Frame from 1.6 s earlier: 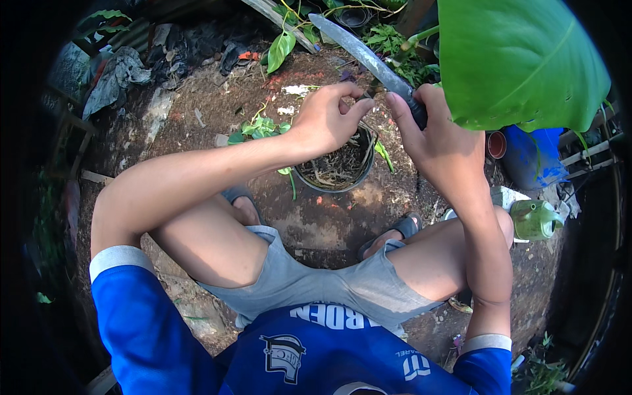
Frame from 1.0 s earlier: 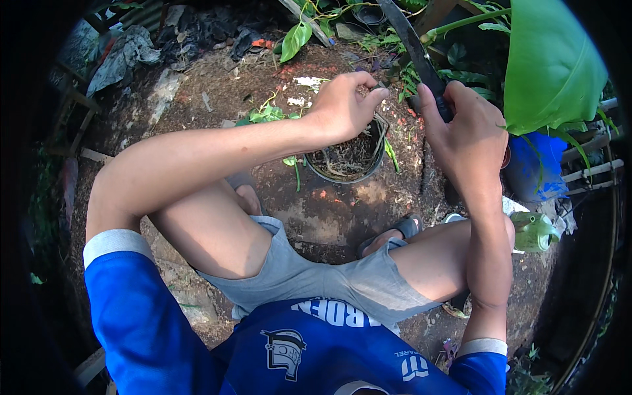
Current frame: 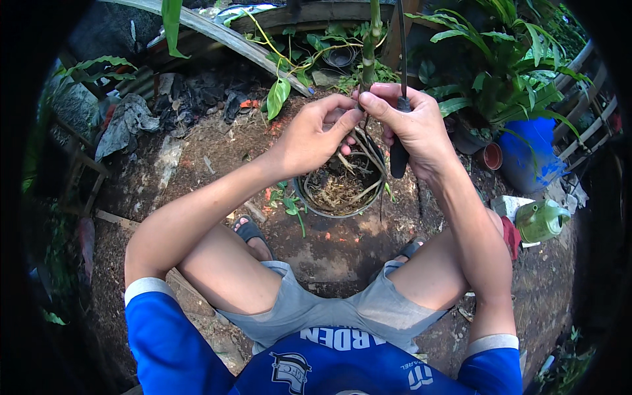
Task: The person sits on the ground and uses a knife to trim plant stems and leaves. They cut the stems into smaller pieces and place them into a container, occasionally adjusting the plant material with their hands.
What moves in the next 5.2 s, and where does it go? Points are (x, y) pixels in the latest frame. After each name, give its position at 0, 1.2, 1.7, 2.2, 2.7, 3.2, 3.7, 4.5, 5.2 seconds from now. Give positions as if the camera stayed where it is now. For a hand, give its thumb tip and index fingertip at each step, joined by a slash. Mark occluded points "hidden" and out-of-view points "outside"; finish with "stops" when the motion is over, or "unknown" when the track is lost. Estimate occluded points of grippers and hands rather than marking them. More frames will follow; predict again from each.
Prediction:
large knife with black handle: (403, 74) (460, 97) (466, 105) (458, 93) (432, 83) (448, 66) (403, 62) (396, 67) (386, 71)
potted plant with thick stem and large leaf: (348, 170) (399, 144) (396, 142) (391, 141) (361, 162) (356, 167) (327, 138) (332, 153) (347, 182)
left hand: (362, 114)/(362, 115) (81, 267)/(166, 56) (201, 294)/(235, 183) (141, 225)/(201, 1) (370, 134)/(372, 105) (365, 121)/(365, 119) (332, 92)/(330, 87) (339, 102)/(334, 102) (355, 140)/(352, 127)
right hand: (359, 99)/(366, 92) (420, 87)/(426, 86) (438, 80)/(440, 87) (426, 83)/(430, 90) (382, 86)/(397, 84) (422, 67)/(399, 81) (411, 99)/(406, 114) (403, 101)/(408, 128) (397, 104)/(405, 121)

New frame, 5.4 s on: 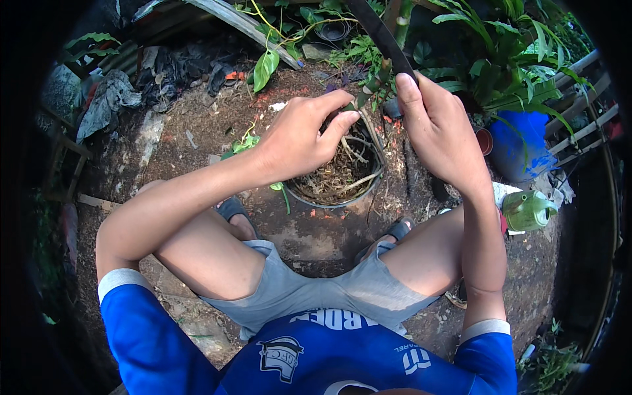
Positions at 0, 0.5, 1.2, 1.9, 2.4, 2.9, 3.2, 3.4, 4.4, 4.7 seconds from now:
large knife with black handle: (389, 47) (396, 45) (362, 60) (370, 69) (381, 75) (386, 79) (374, 82) (363, 71) (358, 90) (363, 85)
potted plant with thick stem and large leaf: (342, 160) (334, 159) (325, 147) (324, 155) (319, 155) (305, 152) (304, 153) (320, 170) (327, 170) (320, 169)
left hand: (355, 116)/(349, 109) (348, 110)/(345, 99) (336, 94)/(329, 83) (337, 106)/(333, 97) (329, 106)/(329, 96) (318, 105)/(315, 95) (316, 110)/(316, 97) (337, 121)/(338, 112) (341, 128)/(341, 115) (341, 119)/(341, 109)
right hand: (401, 79)/(407, 102) (402, 72)/(405, 113) (390, 102)/(402, 61) (401, 102)/(431, 76) (416, 108)/(445, 85) (424, 111)/(453, 89) (413, 116)/(436, 93) (395, 101)/(423, 83) (396, 124)/(419, 111) (408, 121)/(429, 108)

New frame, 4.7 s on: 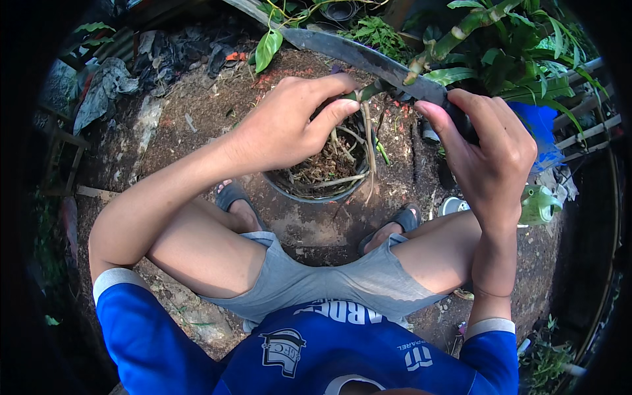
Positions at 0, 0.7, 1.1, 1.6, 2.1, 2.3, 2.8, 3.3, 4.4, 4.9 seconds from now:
large knife with black handle: (381, 67) (362, 68) (348, 63) (374, 62) (382, 63) (383, 63) (366, 82) (394, 50) (414, 55) (359, 134)
potted plant with thick stem and large leaf: (330, 158) (335, 154) (351, 160) (342, 153) (336, 158) (336, 158) (327, 157) (333, 157) (338, 163) (326, 162)
left hand: (354, 104)/(354, 92) (343, 114)/(333, 104) (359, 117)/(346, 118) (350, 110)/(339, 104) (347, 113)/(337, 107) (346, 112)/(335, 105) (329, 111)/(319, 106) (345, 112)/(341, 108) (354, 117)/(350, 109) (323, 133)/(322, 131)
right hand: (430, 111)/(454, 99) (402, 111)/(430, 106) (396, 100)/(420, 88) (411, 99)/(438, 93) (423, 103)/(447, 96) (426, 104)/(452, 97) (421, 126)/(443, 116) (446, 93)/(437, 113) (436, 97)/(442, 121) (394, 141)/(407, 144)

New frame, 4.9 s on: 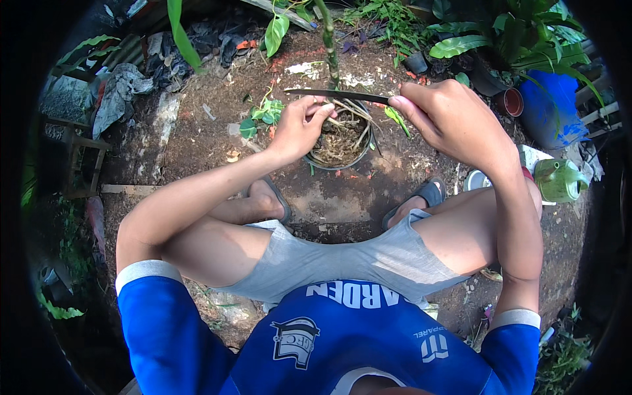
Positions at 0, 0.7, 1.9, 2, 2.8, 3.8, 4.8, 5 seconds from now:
large knife with black handle: (360, 97) (386, 144) (383, 129) (375, 120) (363, 107) (367, 111) stops
potted plant with thick stem and large leaf: (338, 132) (342, 146) (344, 147) (343, 147) (335, 143) stops
left hand: (331, 104)/(331, 102) (335, 125)/(337, 124) (353, 108)/(352, 107) (354, 108)/(354, 107) (361, 110)/(360, 110) stops
right hand: (396, 100)/(413, 104) (409, 145)/(429, 153) (385, 146)/(394, 146) (383, 144)/(392, 143) (360, 119)/(374, 124) (363, 119)/(375, 123) (366, 117)/(379, 120) (369, 119)/(384, 124)

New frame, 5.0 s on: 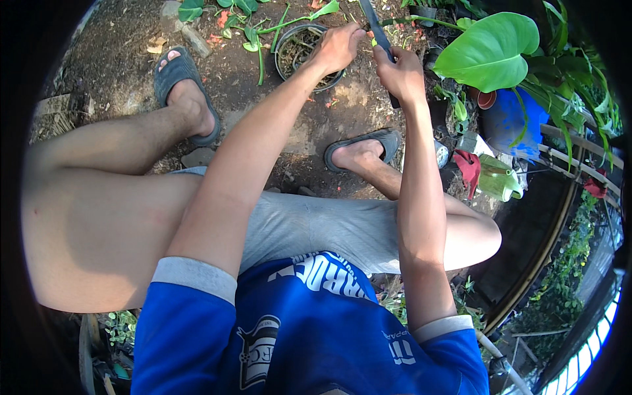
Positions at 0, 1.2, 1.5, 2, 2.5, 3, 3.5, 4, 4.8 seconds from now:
large knife with black handle: (378, 35) (367, 36) (369, 39) (370, 35) (388, 52) (381, 59) (372, 57) (386, 54) (367, 25)
potted plant with thick stem and large leaf: (306, 53) (321, 61) (324, 63) (315, 54) (316, 55) (307, 56) stops
left hand: (362, 32)/(357, 35) (349, 29)/(345, 35) (351, 31)/(346, 36) (351, 29)/(346, 34) (349, 35)/(342, 23) (348, 45)/(343, 36) (349, 43)/(342, 32) (363, 33)/(358, 23) (361, 37)/(355, 32)
right hand: (375, 46)/(382, 58) (365, 61)/(368, 66) (369, 67)/(375, 70) (375, 64)/(371, 74) (384, 72)/(371, 80) (381, 78)/(372, 81) (376, 79)/(372, 83) (385, 79)/(384, 78) (369, 54)/(370, 35)

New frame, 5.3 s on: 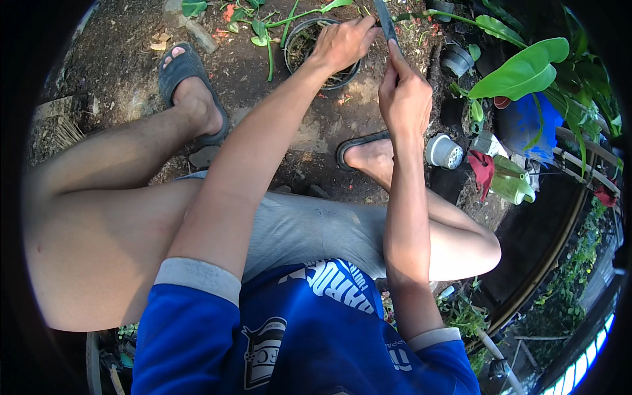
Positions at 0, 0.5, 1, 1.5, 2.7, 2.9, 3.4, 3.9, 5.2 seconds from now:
large knife with black handle: (388, 28) (383, 16) (389, 25) (391, 24) (401, 34) (395, 38) (395, 31) (396, 43) (388, 48)
left hand: (376, 33)/(371, 25) (374, 36)/(369, 30) (378, 36)/(371, 29) (375, 27)/(368, 20) (376, 31)/(368, 26) (376, 29)/(368, 26) (375, 35)/(368, 29) (376, 31)/(369, 25) (366, 26)/(360, 12)
right hand: (392, 67)/(392, 46) (388, 48)/(388, 31) (397, 60)/(397, 45) (395, 65)/(397, 43) (401, 55)/(401, 38) (398, 62)/(401, 42) (398, 54)/(403, 31) (402, 56)/(398, 37) (391, 76)/(392, 69)

